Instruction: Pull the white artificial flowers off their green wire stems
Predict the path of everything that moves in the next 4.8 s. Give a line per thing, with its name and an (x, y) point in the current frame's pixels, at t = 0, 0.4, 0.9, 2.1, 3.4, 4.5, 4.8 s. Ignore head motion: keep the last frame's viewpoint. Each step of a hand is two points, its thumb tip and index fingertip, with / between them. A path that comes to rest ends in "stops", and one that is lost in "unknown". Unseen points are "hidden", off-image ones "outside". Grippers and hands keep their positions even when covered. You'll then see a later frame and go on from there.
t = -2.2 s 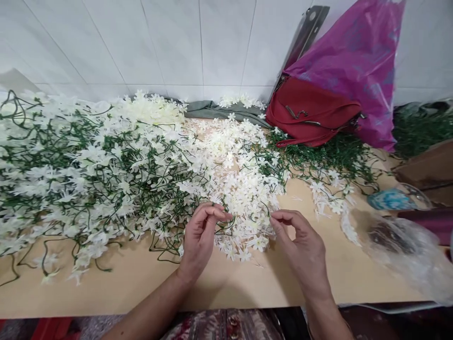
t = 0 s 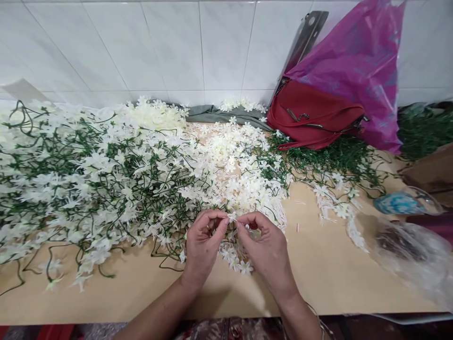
right hand: (240, 223)/(237, 227) (242, 223)/(240, 227) (237, 221)/(238, 228) (233, 216)/(237, 222) (237, 219)/(233, 222) (235, 217)/(241, 225) (233, 216)/(240, 226)

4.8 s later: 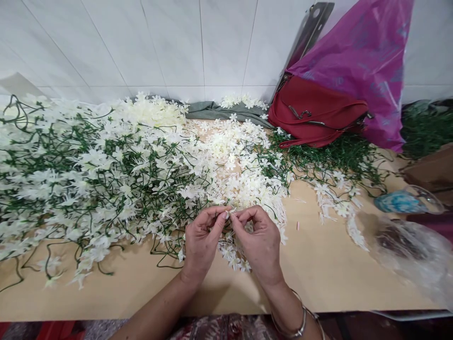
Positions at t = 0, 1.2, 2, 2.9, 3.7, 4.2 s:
green wire stem with white flowers: (228, 230) (233, 230) (228, 239) (230, 230) stops
small white artificial flower: (230, 213) (234, 215) (241, 243) (256, 227) (242, 224) (240, 221)
left hand: (227, 214)/(228, 209) (229, 222)/(229, 217) (218, 209)/(221, 194) (225, 222)/(232, 213) (236, 224)/(239, 226) (235, 221)/(238, 222)
right hand: (234, 215)/(240, 224) (241, 215)/(239, 217) (240, 238)/(243, 244) (256, 226)/(258, 229) (242, 222)/(243, 225) (239, 219)/(240, 221)

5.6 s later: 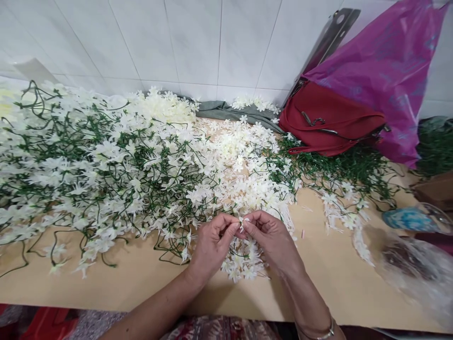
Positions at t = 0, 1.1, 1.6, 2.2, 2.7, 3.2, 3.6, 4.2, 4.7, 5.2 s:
small white artificial flower: hidden hidden hidden hidden hidden hidden (259, 211) (246, 218) (249, 217) (288, 213)
left hand: (238, 224)/(240, 229) (232, 210)/(235, 211) (216, 204)/(225, 195) (247, 228)/(260, 216) (246, 226)/(251, 223) (239, 221)/(241, 217) (235, 214)/(234, 211) (240, 221)/(244, 217) (242, 222)/(248, 218) (246, 222)/(254, 218)
right hand: (242, 222)/(244, 224) (262, 218)/(258, 218) (269, 216)/(265, 217) (266, 211)/(266, 216) (266, 220)/(264, 221) (257, 214)/(251, 213) (263, 216)/(262, 222) (246, 221)/(248, 224) (255, 218)/(250, 217) (286, 216)/(288, 219)

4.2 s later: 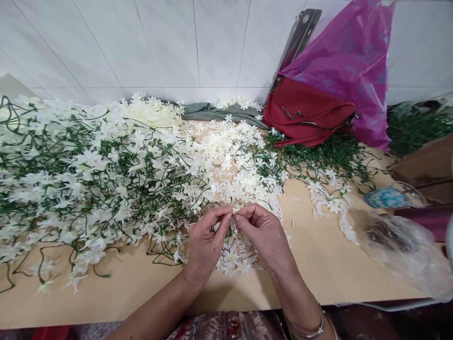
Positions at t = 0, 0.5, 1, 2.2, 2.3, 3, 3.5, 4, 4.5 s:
small white artificial flower: (234, 212) (237, 211) (274, 204) (262, 220) (259, 219) (292, 225) (285, 222) (262, 214) (250, 217)
thin green wire stem: hidden hidden hidden hidden hidden hidden (268, 210) (247, 204) (238, 213)
left hand: (229, 217)/(233, 212) (231, 217)/(237, 212) (234, 217)/(241, 212) (242, 204)/(241, 204) (241, 205)/(239, 205) (260, 207)/(267, 206) (261, 206)/(262, 208) (242, 205)/(246, 203) (233, 214)/(238, 211)
right hand: (235, 216)/(237, 218) (243, 211)/(238, 211) (272, 207)/(274, 209) (263, 218)/(261, 219) (261, 218)/(258, 218) (292, 225)/(290, 226) (286, 221)/(284, 223) (263, 213)/(263, 215) (250, 216)/(250, 216)

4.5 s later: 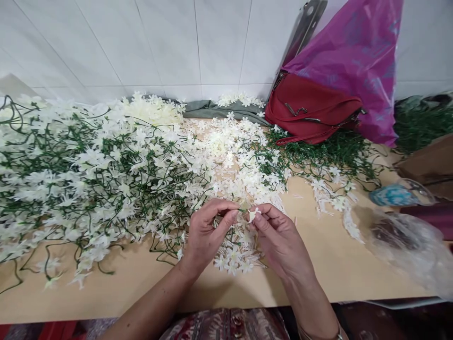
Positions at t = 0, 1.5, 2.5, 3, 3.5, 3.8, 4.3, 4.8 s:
small white artificial flower: (253, 214) (245, 221) (246, 218) (242, 216) (240, 216) (238, 205) (233, 199) hidden
thin green wire stem: (241, 211) (240, 226) (241, 222) (237, 222) (236, 220) (231, 217) (229, 227) (237, 221)
left hand: (236, 212)/(241, 209) (242, 223)/(244, 226) (241, 219)/(242, 224) (238, 217)/(239, 223) (236, 216)/(238, 221) (230, 207)/(231, 206) (233, 202)/(234, 202) (233, 210)/(234, 207)
right hand: (253, 214)/(253, 214) (244, 218)/(246, 224) (246, 216)/(246, 219) (239, 214)/(242, 219) (239, 212)/(242, 215) (250, 213)/(250, 212) (233, 225)/(229, 228) (272, 217)/(272, 219)

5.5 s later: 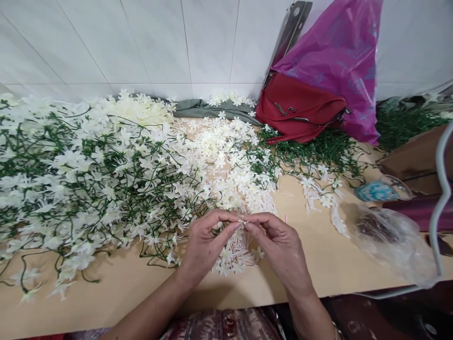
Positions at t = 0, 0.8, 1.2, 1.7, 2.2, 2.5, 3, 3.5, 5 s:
thin green wire stem: (232, 227) (219, 221) (216, 221) (216, 221) (217, 224) (219, 227) (217, 223) (223, 225) (227, 218)
small white artificial flower: (242, 221) (237, 210) (245, 206) (239, 214) (233, 218) (237, 220) (230, 215) (224, 211) (232, 209)
left hand: (239, 223)/(240, 223) (226, 214)/(227, 213) (223, 214)/(223, 212) (223, 211)/(222, 210) (226, 217)/(230, 215) (228, 220)/(234, 219) (229, 217)/(230, 217) (225, 210)/(222, 210) (227, 214)/(230, 207)
right hand: (246, 223)/(243, 221) (249, 211)/(247, 212) (248, 209)/(251, 211) (241, 216)/(245, 216) (231, 221)/(242, 213) (236, 223)/(243, 209) (232, 217)/(237, 210) (231, 221)/(227, 218) (237, 210)/(235, 209)

